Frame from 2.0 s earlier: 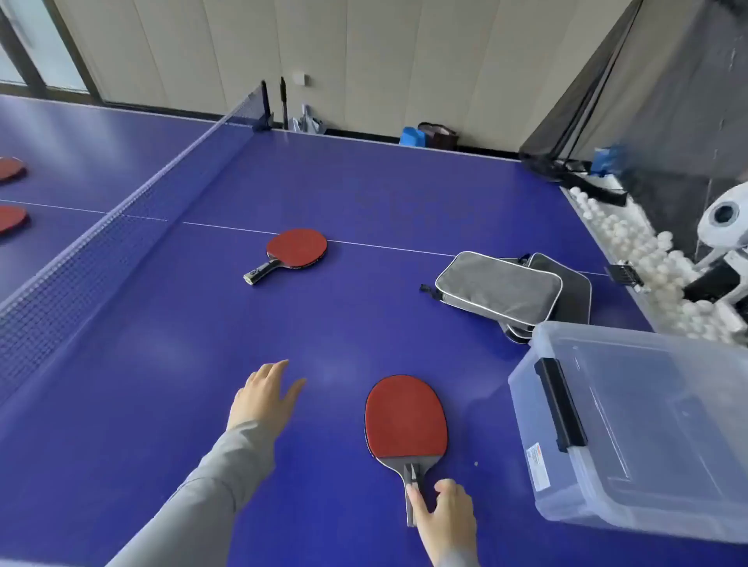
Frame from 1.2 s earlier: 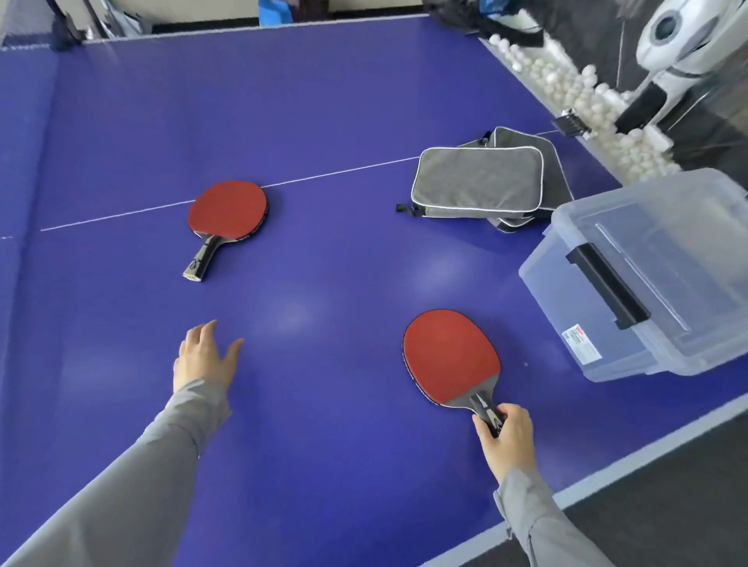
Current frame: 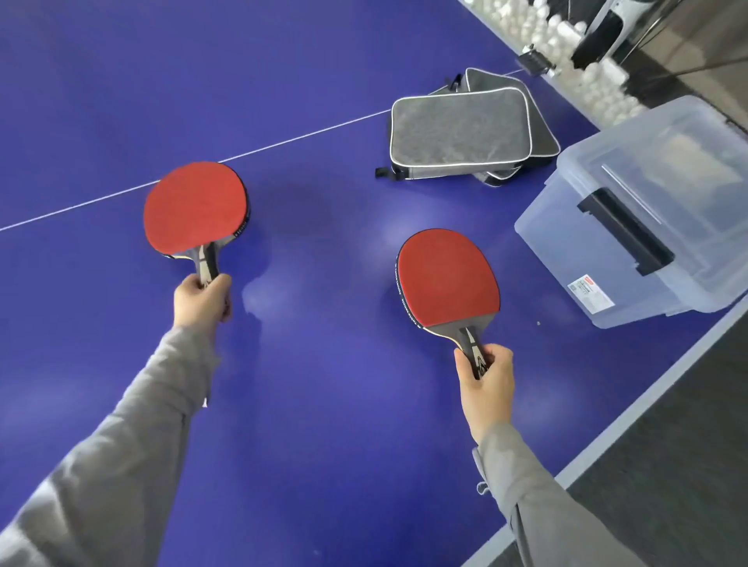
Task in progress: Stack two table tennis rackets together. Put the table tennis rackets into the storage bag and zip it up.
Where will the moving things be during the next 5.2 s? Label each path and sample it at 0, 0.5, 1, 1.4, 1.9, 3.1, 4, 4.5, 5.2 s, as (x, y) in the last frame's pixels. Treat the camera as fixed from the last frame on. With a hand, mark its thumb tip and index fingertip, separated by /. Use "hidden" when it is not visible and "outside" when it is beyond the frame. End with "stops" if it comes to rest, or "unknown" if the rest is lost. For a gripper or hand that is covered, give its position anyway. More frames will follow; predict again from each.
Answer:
red table tennis racket: (450, 288) (428, 347) (364, 357) (345, 369) (344, 377) (192, 484) outside outside outside
red table tennis racket: (198, 216) (327, 399) (322, 413) (305, 428) (303, 439) hidden hidden hidden hidden
left hand: (225, 285)/(216, 288) (369, 485)/(357, 501) (390, 474)/(384, 453) (388, 478)/(388, 448) (407, 508)/(391, 455) outside outside outside (460, 423)/(412, 367)
right hand: (460, 350)/(475, 354) (455, 422)/(469, 421) (402, 427)/(417, 422) (377, 458)/(386, 437) (375, 477)/(381, 451) (410, 468)/(410, 412) (409, 471)/(408, 413) (396, 460)/(402, 399) (567, 391)/(584, 334)

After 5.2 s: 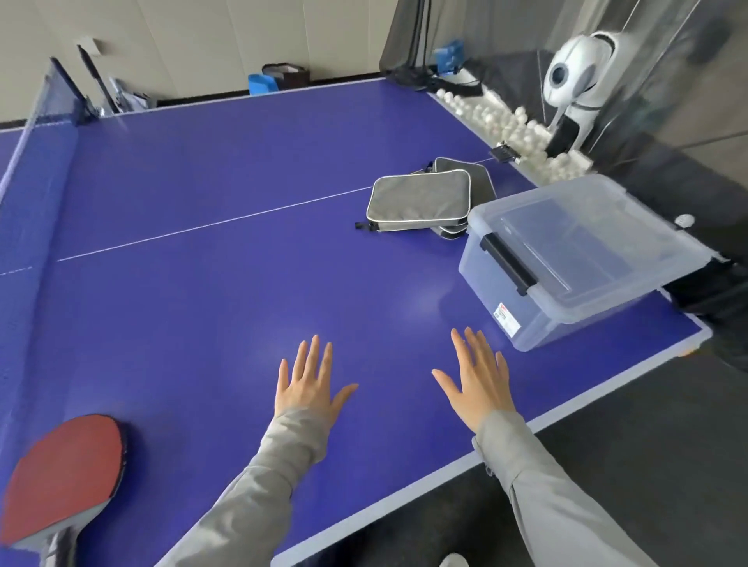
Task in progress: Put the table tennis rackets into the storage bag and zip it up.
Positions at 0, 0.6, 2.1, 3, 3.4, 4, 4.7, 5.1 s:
gray zippered racket bag with white piping: (420, 199) (420, 199) (422, 197) (385, 208) (262, 299) (242, 352) (244, 316) (196, 320)
left hand: (353, 379)/(326, 337) (502, 293)/(465, 257) (502, 211)/(461, 211) (362, 212)/(346, 224) (239, 297)/(216, 285) (233, 343)/(222, 319) (189, 311)/(172, 303) (139, 315)/(137, 331)
right hand: (436, 366)/(456, 327) (569, 288)/(576, 251) (448, 175)/(458, 175) (446, 202)/(454, 182) (264, 208)/(255, 188) (254, 276)/(254, 274) (323, 286)/(318, 288) (309, 331)/(309, 341)

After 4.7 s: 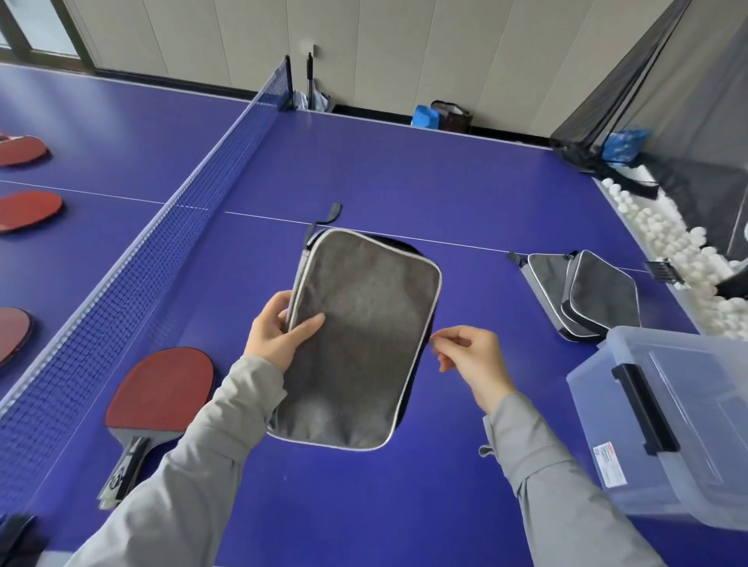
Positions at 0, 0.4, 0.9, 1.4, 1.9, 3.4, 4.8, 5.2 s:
red table tennis racket: (157, 401) (157, 401) (157, 401) (157, 401) (157, 401) (162, 403) (415, 414) (415, 413)
gray zippered racket bag with white piping: (356, 338) (314, 319) (317, 325) (392, 356) (401, 374) (360, 432) stops
left hand: (321, 317)/(312, 305) (278, 298)/(270, 309) (285, 331)/(273, 350) (351, 340)/(352, 340) (419, 391)/(400, 353) (155, 463)/(120, 466) (417, 467)/(404, 476) (420, 469)/(405, 474)
right hand: (436, 343)/(432, 343) (404, 379)/(402, 389) (368, 397)/(366, 410) (459, 344)/(421, 354) (409, 402)/(406, 383) (429, 470)/(452, 434) (441, 496)/(453, 447) (442, 494)/(453, 446)

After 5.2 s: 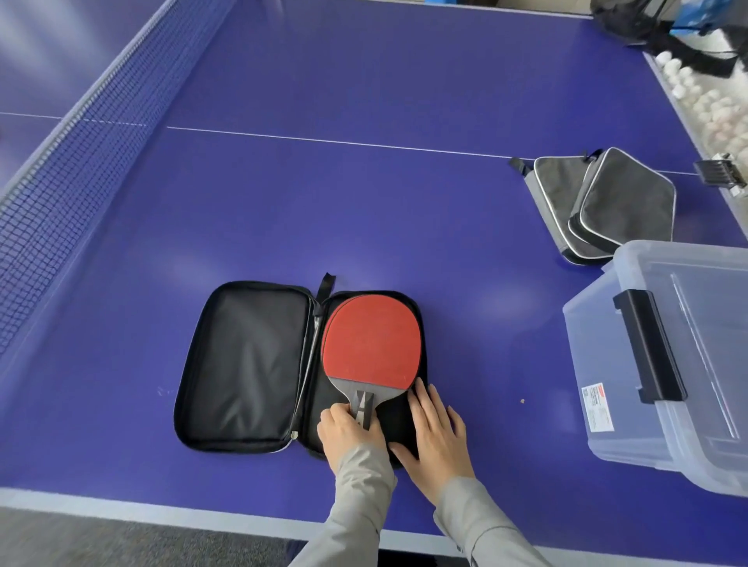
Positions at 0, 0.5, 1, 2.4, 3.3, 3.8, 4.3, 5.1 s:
gray zippered racket bag with white piping: (304, 372) (304, 372) (306, 371) (308, 370) (361, 374) (374, 373) (377, 372) (382, 352)
left hand: (371, 411)/(354, 415) (270, 413)/(229, 395) (181, 446)/(181, 406) (192, 444)/(180, 410) (381, 515)/(399, 448) (336, 409)/(310, 373) (344, 368)/(323, 359) (360, 350)/(328, 339)
right hand: (393, 437)/(411, 386) (401, 445)/(424, 394) (404, 443)/(424, 395) (356, 468)/(375, 474) (431, 397)/(418, 400) (415, 390)/(432, 367) (424, 388)/(431, 367) (422, 422)/(431, 414)

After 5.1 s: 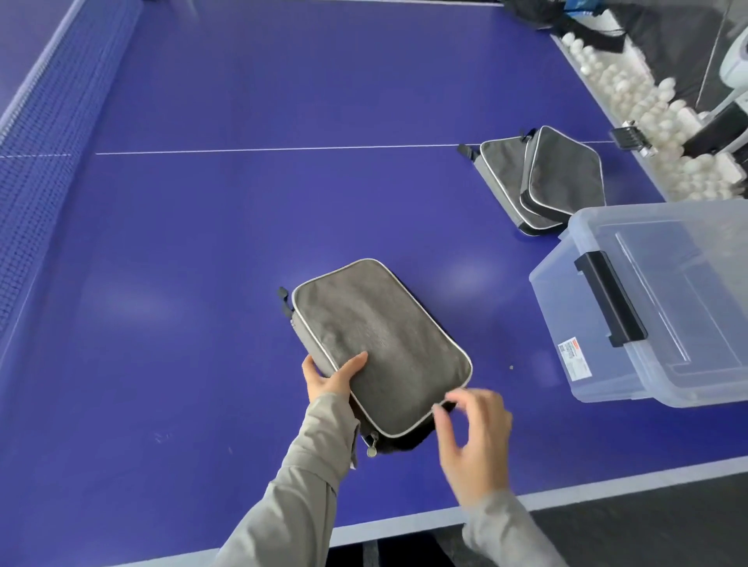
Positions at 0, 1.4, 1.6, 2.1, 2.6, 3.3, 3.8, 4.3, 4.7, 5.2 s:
gray zippered racket bag with white piping: (380, 348) (317, 296) (317, 299) (317, 306) (315, 316) (303, 368) (274, 375) (229, 385) (179, 399) (79, 412)
left hand: (363, 351)/(327, 347) (313, 311)/(269, 315) (316, 318)/(272, 316) (309, 331)/(271, 304) (302, 341)/(268, 298) (290, 381)/(277, 303) (283, 377)/(277, 302) (270, 381)/(265, 309) (226, 385)/(208, 327) (64, 421)/(49, 382)
right hand: (438, 405)/(444, 396) (422, 369)/(433, 372) (434, 350)/(446, 354) (449, 310)/(451, 311) (427, 284)/(427, 283) (442, 233)/(441, 226) (394, 244)/(393, 241) (327, 256)/(321, 260) (280, 281)/(270, 261) (332, 395)/(351, 346)

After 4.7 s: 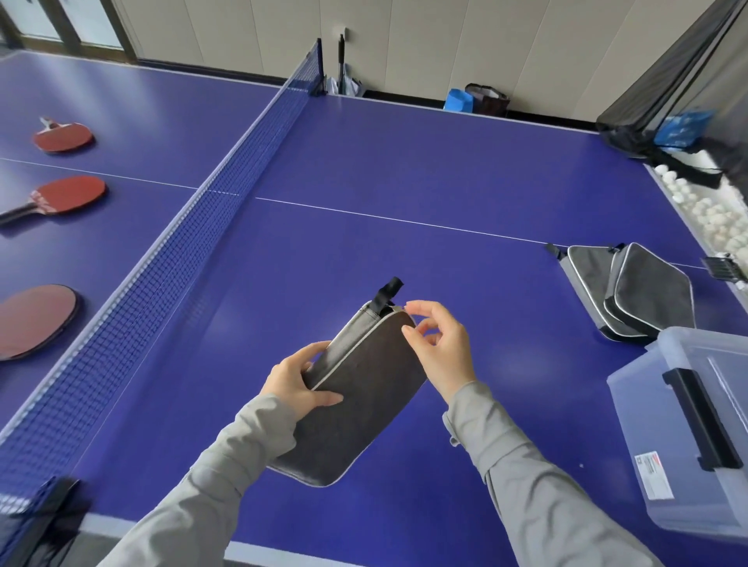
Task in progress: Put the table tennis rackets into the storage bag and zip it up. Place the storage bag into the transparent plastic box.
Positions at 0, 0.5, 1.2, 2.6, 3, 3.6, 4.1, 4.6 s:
gray zippered racket bag with white piping: (354, 393) (232, 389) (197, 399) (288, 479) hidden hidden hidden hidden
transparent plastic box lid: (715, 415) (715, 415) (715, 415) (715, 415) (715, 415) (715, 415) outside outside
left hand: (340, 400)/(337, 349) (209, 394)/(204, 361) (169, 397)/(156, 384) (616, 512)/(589, 439) outside (735, 423)/(653, 362) outside/(683, 383) (725, 432)/(691, 394)
right hand: (407, 327)/(405, 309) (408, 438)/(430, 399) (398, 472)/(426, 420) outside outside outside outside outside

